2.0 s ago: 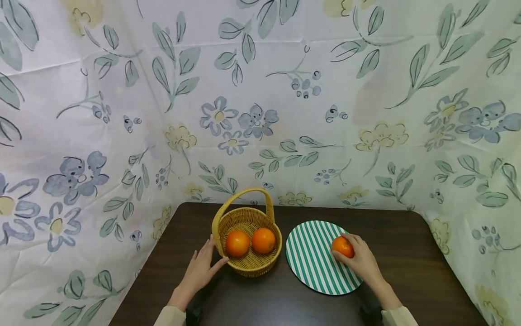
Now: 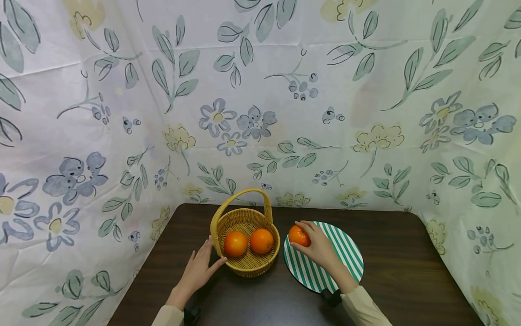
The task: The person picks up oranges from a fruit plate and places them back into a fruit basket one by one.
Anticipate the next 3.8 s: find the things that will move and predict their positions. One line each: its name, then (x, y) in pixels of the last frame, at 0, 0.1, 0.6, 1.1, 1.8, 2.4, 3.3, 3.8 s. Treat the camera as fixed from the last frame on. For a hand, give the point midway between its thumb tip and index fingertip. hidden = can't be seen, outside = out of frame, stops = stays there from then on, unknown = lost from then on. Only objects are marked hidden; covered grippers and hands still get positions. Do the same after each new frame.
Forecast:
orange: (300, 236) (298, 235) (291, 233) (283, 234) (271, 240) (263, 244) (256, 251) (254, 252)
right hand: (293, 235) (291, 234) (283, 232) (275, 233) (262, 239) (255, 244) (247, 251) (246, 252)

